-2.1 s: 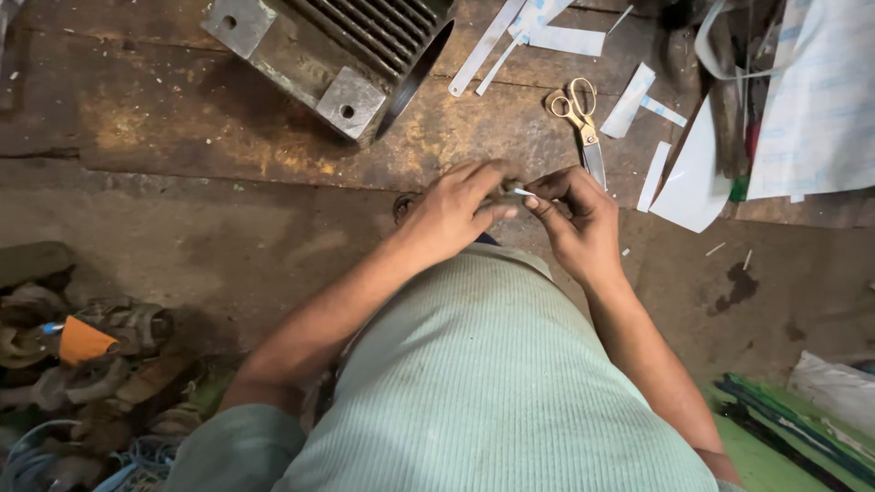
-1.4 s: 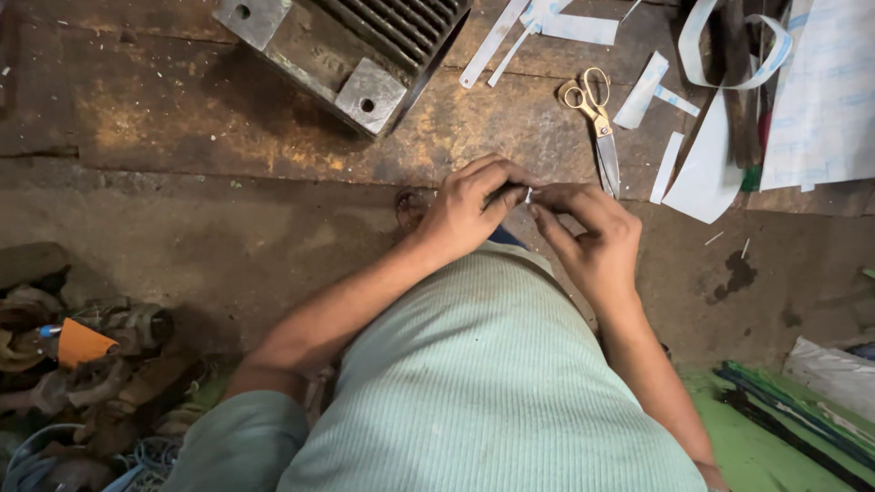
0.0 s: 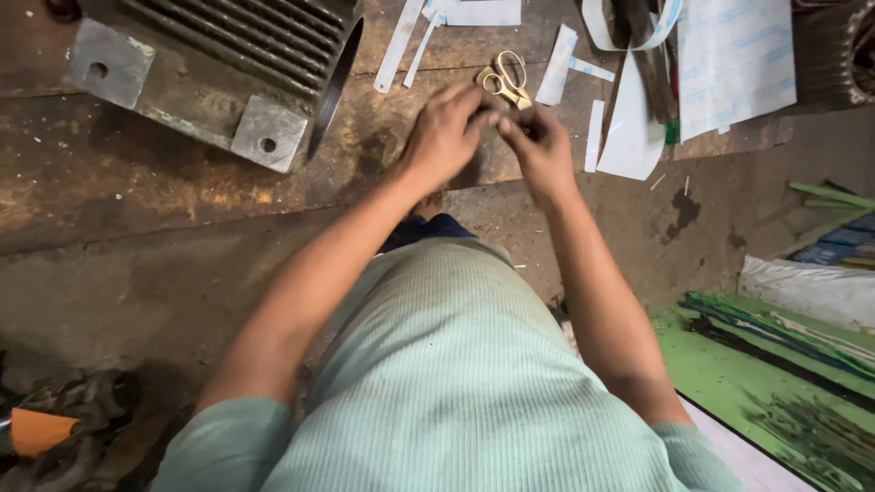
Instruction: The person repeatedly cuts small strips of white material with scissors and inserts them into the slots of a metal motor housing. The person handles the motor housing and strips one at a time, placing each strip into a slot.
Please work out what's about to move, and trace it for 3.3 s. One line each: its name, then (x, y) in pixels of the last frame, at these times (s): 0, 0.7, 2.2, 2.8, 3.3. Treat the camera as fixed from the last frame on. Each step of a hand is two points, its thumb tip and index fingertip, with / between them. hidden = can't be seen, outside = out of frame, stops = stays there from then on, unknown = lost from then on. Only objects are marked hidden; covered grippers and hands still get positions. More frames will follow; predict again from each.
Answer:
gold-handled scissors: (517, 96) (488, 111) (542, 142) (499, 157) (520, 110)
small white insulation strip: (494, 116) (430, 113) (500, 120) (431, 122) (418, 138)
left hand: (491, 114)/(483, 105) (450, 162)/(459, 129) (490, 121)/(483, 112) (445, 173)/(457, 147) (457, 148)/(467, 130)
right hand: (498, 123)/(504, 118) (478, 119)/(483, 106) (501, 131)/(512, 117) (472, 144)/(474, 129) (492, 105)/(514, 82)

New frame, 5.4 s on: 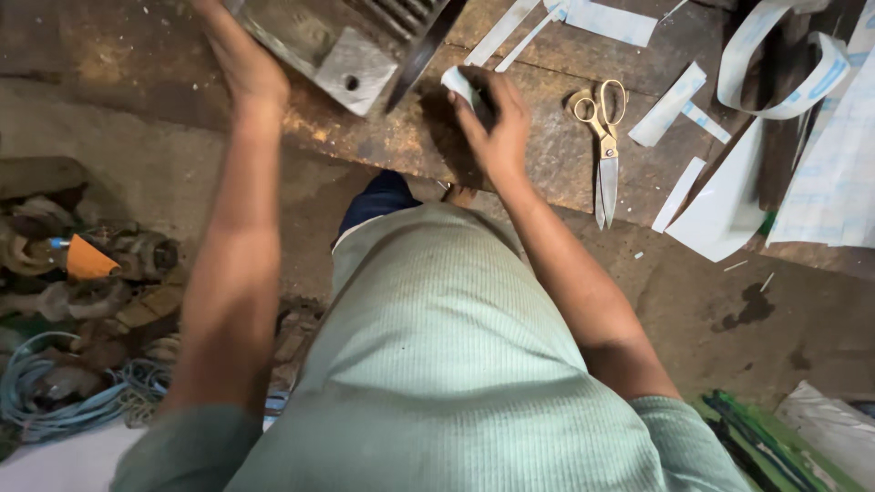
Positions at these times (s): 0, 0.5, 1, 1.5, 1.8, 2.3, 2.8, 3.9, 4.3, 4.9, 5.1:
finned metal motor housing: (349, 30) (330, 59) (334, 54) (351, 48) (380, 61) (520, 85) (545, 102) (346, 7) (334, 3) outside outside
small white insulation strip: (462, 87) (451, 50) (445, 42) hidden hidden hidden hidden hidden hidden hidden hidden
small white insulation strip: (611, 23) (611, 23) (611, 23) (611, 23) (611, 23) hidden hidden (611, 45) (562, 171) (451, 198) (449, 180)
left hand: outside (201, 37)/outside (202, 29)/outside (215, 33)/outside (247, 59)/(256, 34) (294, 5)/outside outside (365, 64)/(379, 47) unknown
right hand: (455, 97)/(467, 70) (434, 40)/(443, 25) (444, 65)/(453, 43) (439, 51)/(440, 20) (464, 57)/(460, 41) (490, 99)/(489, 79) (492, 109)/(499, 93) (632, 46)/(636, 14) (607, 158)/(610, 145) (500, 186)/(506, 173) (470, 192)/(477, 183)

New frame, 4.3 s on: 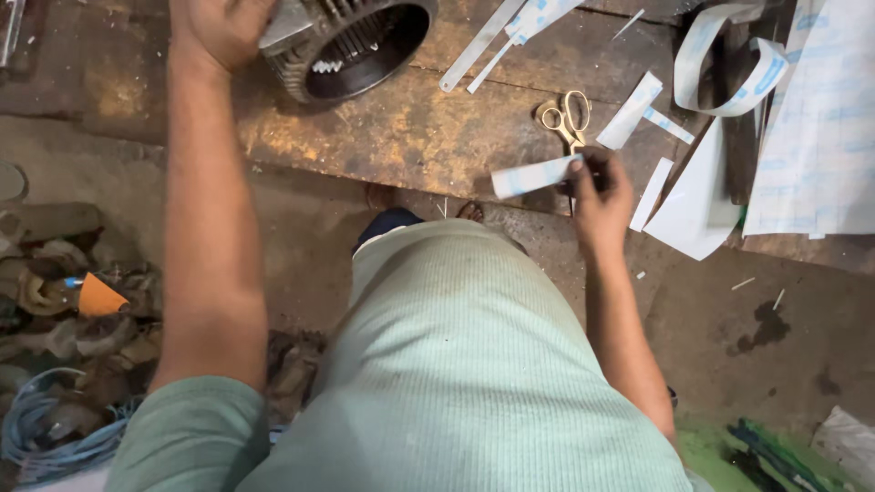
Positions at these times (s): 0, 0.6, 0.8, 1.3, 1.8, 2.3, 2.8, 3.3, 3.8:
small white insulation strip: (536, 176) (429, 199) (423, 179) (439, 206) (486, 196) (494, 201) (512, 201) (518, 227) (545, 202)
right hand: (576, 160)/(578, 150) (472, 185)/(477, 173) (441, 188)/(447, 178) (442, 212)/(450, 209) (490, 203)/(497, 197) (511, 206)/(520, 185) (525, 207)/(530, 198) (537, 205)/(546, 201) (546, 210)/(549, 202)

